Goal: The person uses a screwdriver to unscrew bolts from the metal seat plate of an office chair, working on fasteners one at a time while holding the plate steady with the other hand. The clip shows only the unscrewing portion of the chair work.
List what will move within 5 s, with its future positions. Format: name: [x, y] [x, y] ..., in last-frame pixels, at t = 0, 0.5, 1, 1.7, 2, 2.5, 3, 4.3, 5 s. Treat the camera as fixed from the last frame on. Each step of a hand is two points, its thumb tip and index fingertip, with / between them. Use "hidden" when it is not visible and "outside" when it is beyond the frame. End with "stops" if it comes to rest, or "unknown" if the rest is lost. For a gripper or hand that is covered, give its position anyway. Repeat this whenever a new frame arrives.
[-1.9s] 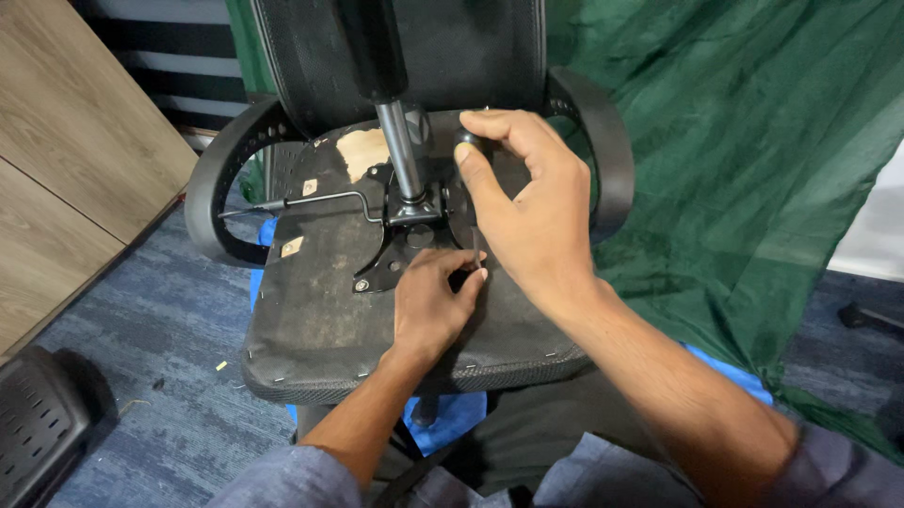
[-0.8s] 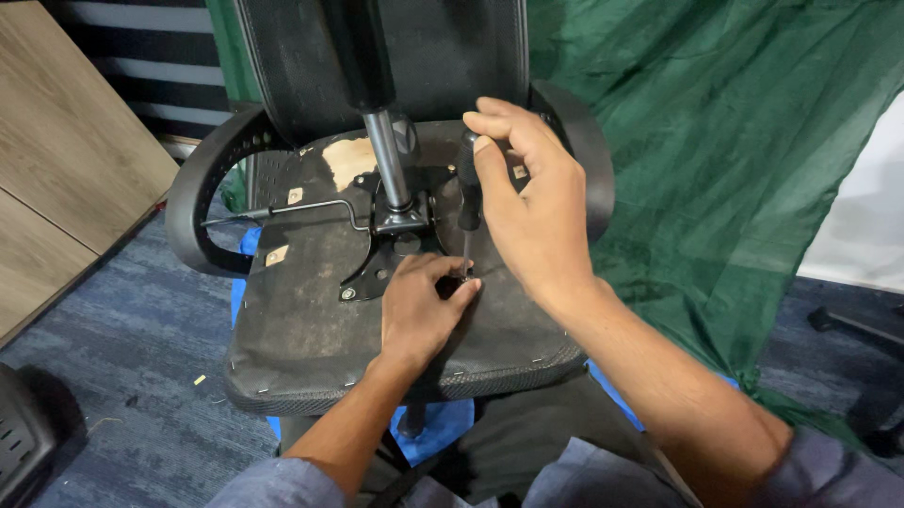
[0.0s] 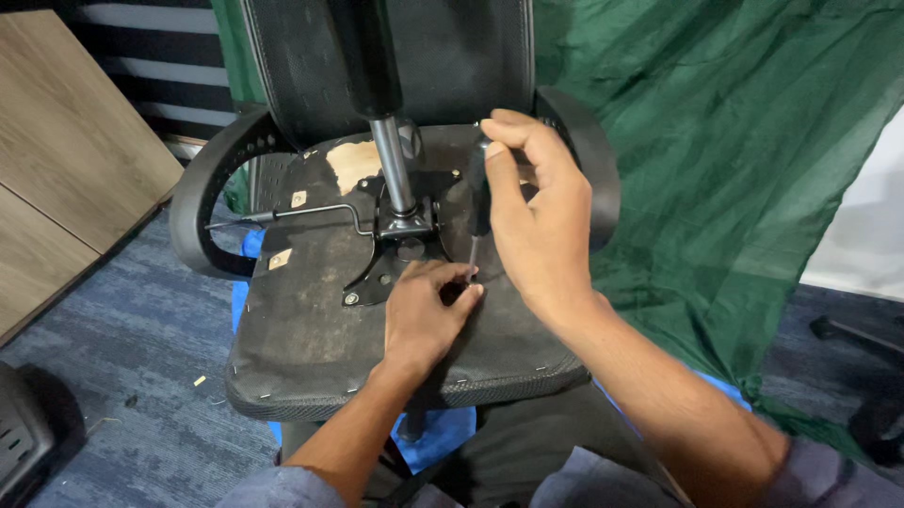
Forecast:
black-handled screwdriver: [479, 206] [463, 208] [461, 211] [472, 208] [473, 211] [464, 212] [459, 213] [471, 211] [473, 207]
right hand: [490, 144]/[485, 125] [470, 165]/[465, 137] [453, 152]/[456, 135] [475, 146]/[473, 125] [462, 160]/[477, 144] [460, 155]/[465, 134] [453, 162]/[449, 134] [464, 151]/[470, 139] [479, 154]/[478, 139]

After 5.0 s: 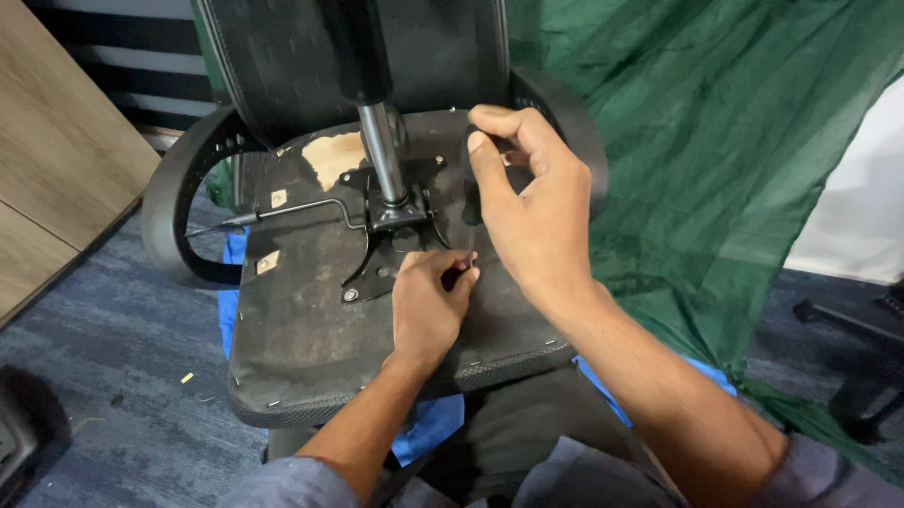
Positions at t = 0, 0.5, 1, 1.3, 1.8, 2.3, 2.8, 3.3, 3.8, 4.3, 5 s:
right hand: [475, 141]/[474, 125] [461, 146]/[474, 125] [455, 150]/[484, 139] [456, 145]/[467, 131] [470, 136]/[484, 124] [466, 141]/[467, 121] [473, 144]/[472, 129] [460, 152]/[470, 136] [469, 153]/[490, 136] [470, 147]/[476, 129] [464, 141]/[484, 129]

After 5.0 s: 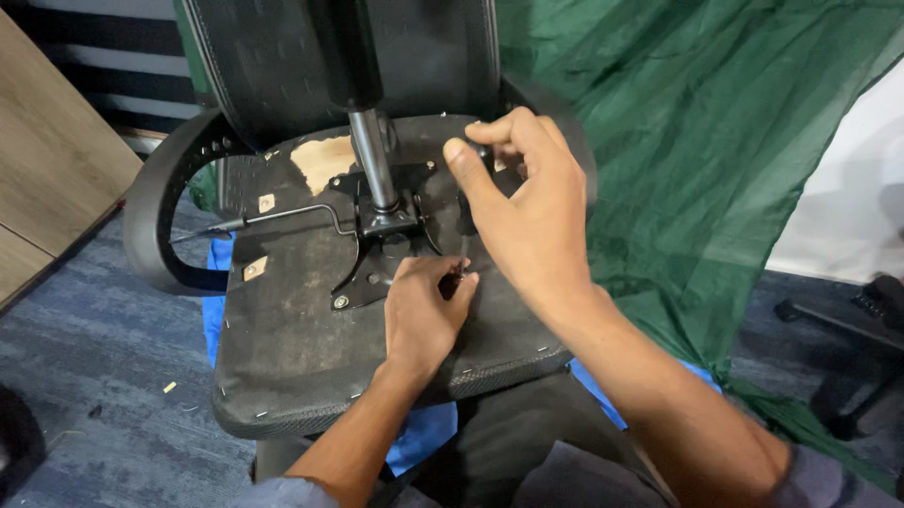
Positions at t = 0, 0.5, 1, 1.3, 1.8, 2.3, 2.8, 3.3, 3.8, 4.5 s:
right hand: [454, 149]/[473, 137] [454, 159]/[455, 137] [453, 162]/[453, 148] [457, 164]/[452, 137] [455, 158]/[458, 149] [451, 155]/[462, 144] [466, 148]/[463, 127] [468, 155]/[466, 134] [455, 165]/[454, 132] [446, 147]/[454, 134]

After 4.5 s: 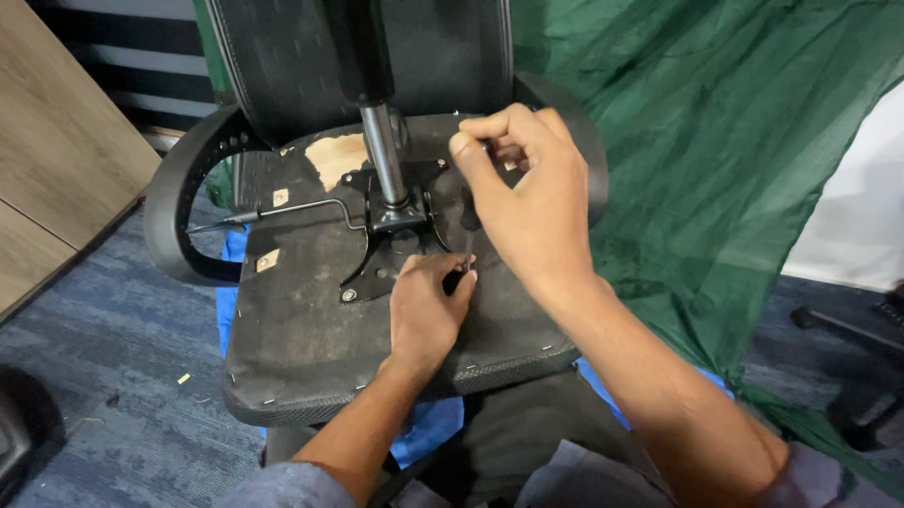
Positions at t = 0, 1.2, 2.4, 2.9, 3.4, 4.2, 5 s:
black-handled screwdriver: [469, 202] [471, 204] [477, 204] [473, 200] [422, 199] [314, 227] [310, 234]
left hand: [471, 275]/[467, 257] [467, 274]/[471, 260] [473, 277]/[467, 263] [469, 275]/[466, 260] [431, 275]/[422, 262] [352, 288]/[341, 283] [357, 293]/[344, 289]
right hand: [459, 141]/[468, 128] [452, 162]/[475, 137] [463, 153]/[484, 140] [466, 149]/[482, 127] [415, 151]/[415, 114] [295, 194]/[275, 153] [271, 205]/[265, 165]

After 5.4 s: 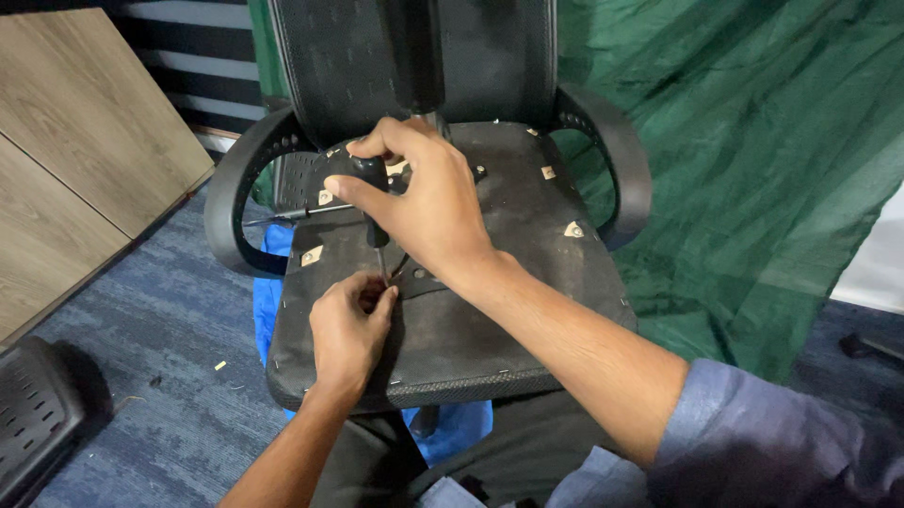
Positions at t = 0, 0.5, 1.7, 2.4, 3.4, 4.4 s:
black-handled screwdriver: [376, 222] [375, 222] [359, 227] [350, 229] [351, 233] [348, 239]
right hand: [337, 186]/[358, 155] [337, 187]/[342, 155] [317, 194]/[326, 175] [323, 190]/[317, 161] [324, 179]/[322, 161] [313, 189]/[311, 169]

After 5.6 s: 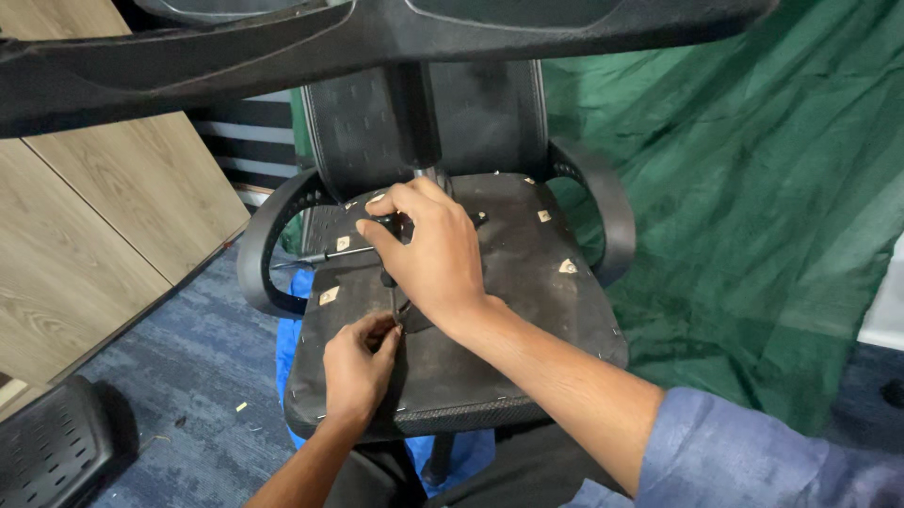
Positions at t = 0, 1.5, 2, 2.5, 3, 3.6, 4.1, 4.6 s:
black-handled screwdriver: [388, 265] [366, 272] [366, 270] [369, 269] [362, 270] [363, 273] [372, 272] [373, 273]
right hand: [365, 227]/[376, 213] [336, 242]/[339, 214] [347, 232]/[339, 211] [350, 233]/[340, 212] [332, 229]/[327, 200] [338, 237]/[327, 217] [336, 237]/[341, 216] [339, 238]/[346, 220]

